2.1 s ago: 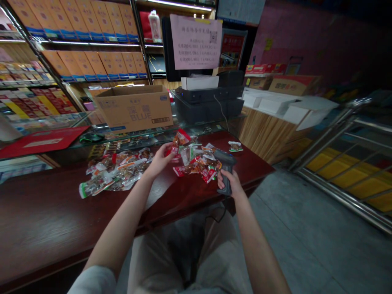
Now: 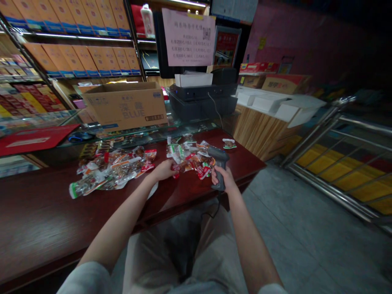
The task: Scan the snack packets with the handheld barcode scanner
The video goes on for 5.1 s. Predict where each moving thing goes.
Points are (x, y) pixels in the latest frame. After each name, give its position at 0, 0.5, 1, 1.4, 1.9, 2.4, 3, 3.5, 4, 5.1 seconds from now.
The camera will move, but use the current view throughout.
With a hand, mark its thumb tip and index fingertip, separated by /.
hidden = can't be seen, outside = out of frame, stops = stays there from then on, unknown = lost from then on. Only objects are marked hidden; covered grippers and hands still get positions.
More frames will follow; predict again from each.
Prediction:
red snack packet: (181, 167) (186, 148) (190, 150) (155, 152) (144, 154) stops
clear snack packet with green trim: hidden hidden hidden (174, 150) (174, 150) (173, 147) (167, 141) (188, 149) (185, 154) hidden
left hand: (176, 172)/(175, 168) (184, 156)/(184, 149) (187, 158)/(186, 153) (157, 158)/(151, 148) (153, 158)/(152, 157) (167, 152)/(167, 150) (164, 148)/(162, 146) (186, 154)/(185, 152) (178, 155)/(179, 154) (172, 155)/(173, 145)

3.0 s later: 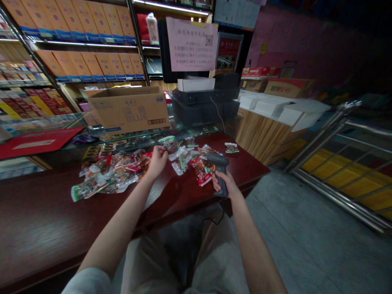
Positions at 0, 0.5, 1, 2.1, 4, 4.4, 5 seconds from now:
clear snack packet with green trim: (169, 145) (189, 153) (186, 158) hidden hidden hidden hidden
clear snack packet with green trim: hidden (174, 156) hidden (178, 149) (168, 149) (147, 155) hidden
left hand: (166, 152)/(164, 150) (187, 158)/(187, 156) (180, 159)/(180, 158) (174, 159)/(175, 149) (172, 155)/(169, 148) (152, 160)/(150, 148) (181, 169)/(178, 165)

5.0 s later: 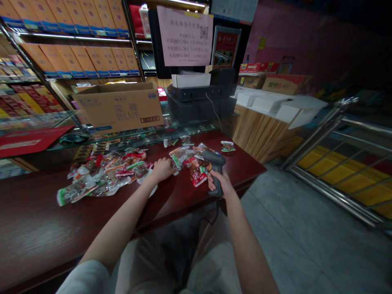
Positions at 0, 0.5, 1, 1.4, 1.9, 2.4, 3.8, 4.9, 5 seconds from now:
clear snack packet with green trim: (175, 164) (181, 157) (178, 159) (177, 156) (143, 156) hidden hidden hidden hidden
clear snack packet with orange trim: (178, 153) (178, 153) (178, 153) (178, 153) (178, 153) (178, 153) (154, 156) hidden hidden
left hand: (176, 169)/(172, 165) (183, 163)/(181, 154) (176, 165)/(180, 150) (178, 164)/(180, 148) (149, 160)/(145, 151) (158, 155)/(153, 151) (158, 158)/(158, 154) (174, 146)/(171, 140) (176, 148)/(172, 136)

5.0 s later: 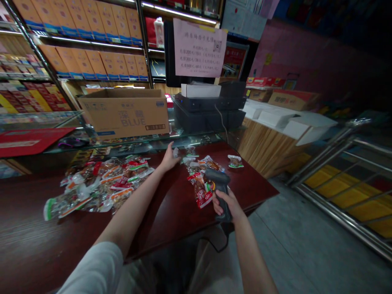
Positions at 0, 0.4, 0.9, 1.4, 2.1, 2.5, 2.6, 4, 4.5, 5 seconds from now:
gray handheld barcode scanner: (220, 188) (220, 188) (219, 192) (219, 192) (216, 193) (214, 194) (214, 194) (223, 188) (223, 187) (218, 189)
clear snack packet with white and green ends: (176, 152) (182, 162) (176, 167) (178, 169) (182, 169) (183, 168) (182, 168) hidden hidden hidden
clear snack packet with white and green ends: (191, 151) hidden hidden hidden hidden hidden hidden (190, 151) (185, 146) (190, 165)
left hand: (180, 159)/(176, 146) (183, 167)/(181, 165) (176, 172)/(176, 167) (176, 172)/(177, 167) (181, 178)/(182, 166) (183, 179)/(184, 162) (182, 180)/(184, 162) (190, 153)/(184, 152) (187, 152)/(184, 147) (186, 170)/(185, 162)
right hand: (215, 190)/(215, 191) (215, 191)/(214, 190) (214, 195)/(212, 193) (213, 197)/(212, 194) (210, 198)/(213, 199) (208, 198)/(211, 198) (207, 199)/(210, 199) (217, 191)/(216, 191) (217, 190)/(217, 190) (212, 192)/(212, 192)

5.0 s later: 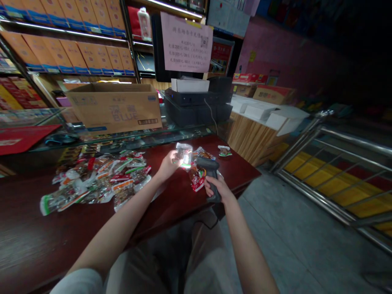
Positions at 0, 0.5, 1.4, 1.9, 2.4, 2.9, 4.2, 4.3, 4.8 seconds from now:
gray handheld barcode scanner: (211, 173) (213, 173) (221, 172) (216, 172) (215, 173) (227, 169) (220, 164) (219, 164) (213, 167)
clear snack packet with white and green ends: (184, 155) (152, 158) (137, 172) (137, 172) (137, 172) hidden hidden hidden hidden
clear snack packet with orange trim: hidden (189, 157) (195, 155) (189, 154) (188, 158) (133, 161) (133, 168) stops
clear snack packet with white and green ends: hidden hidden hidden hidden hidden (187, 156) (191, 148) (192, 148) (188, 149)
left hand: (181, 160)/(180, 153) (152, 163)/(150, 156) (198, 157)/(192, 156) (189, 159)/(184, 150) (186, 163)/(182, 154) (136, 164)/(128, 157) (191, 149)/(187, 144) (191, 149)/(188, 144) (186, 151)/(185, 145)
right hand: (205, 176)/(205, 177) (208, 176)/(207, 176) (214, 173)/(216, 178) (211, 174)/(209, 173) (209, 176)/(210, 177) (220, 171)/(221, 173) (215, 165)/(213, 165) (213, 165)/(211, 165) (206, 170)/(206, 170)

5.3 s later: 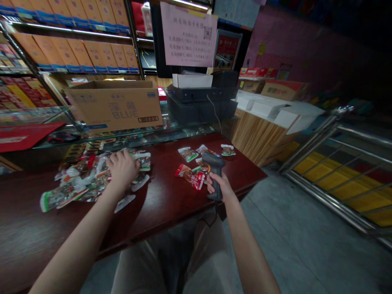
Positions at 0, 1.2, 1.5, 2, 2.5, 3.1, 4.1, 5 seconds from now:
gray handheld barcode scanner: (215, 170) (213, 171) (213, 171) (216, 171) (221, 169) (218, 171) (211, 171) (231, 166)
clear snack packet with white and green ends: (188, 154) (184, 150) (185, 149) (167, 154) (159, 156) stops
red snack packet: (190, 176) (190, 176) (190, 176) (190, 176) (190, 176) (189, 154) (183, 149) (161, 164)
left hand: (138, 160)/(130, 151) (182, 148)/(180, 141) (182, 148)/(181, 140) (167, 149)/(169, 143) (178, 164)/(181, 156) (185, 157)/(182, 153) (186, 162)/(185, 146) (185, 160)/(185, 154)
right hand: (209, 173)/(210, 173) (207, 176)/(204, 174) (206, 176)/(206, 176) (210, 175)/(207, 172) (217, 172)/(213, 170) (214, 173)/(208, 170) (203, 176)/(204, 175) (225, 167)/(224, 167)

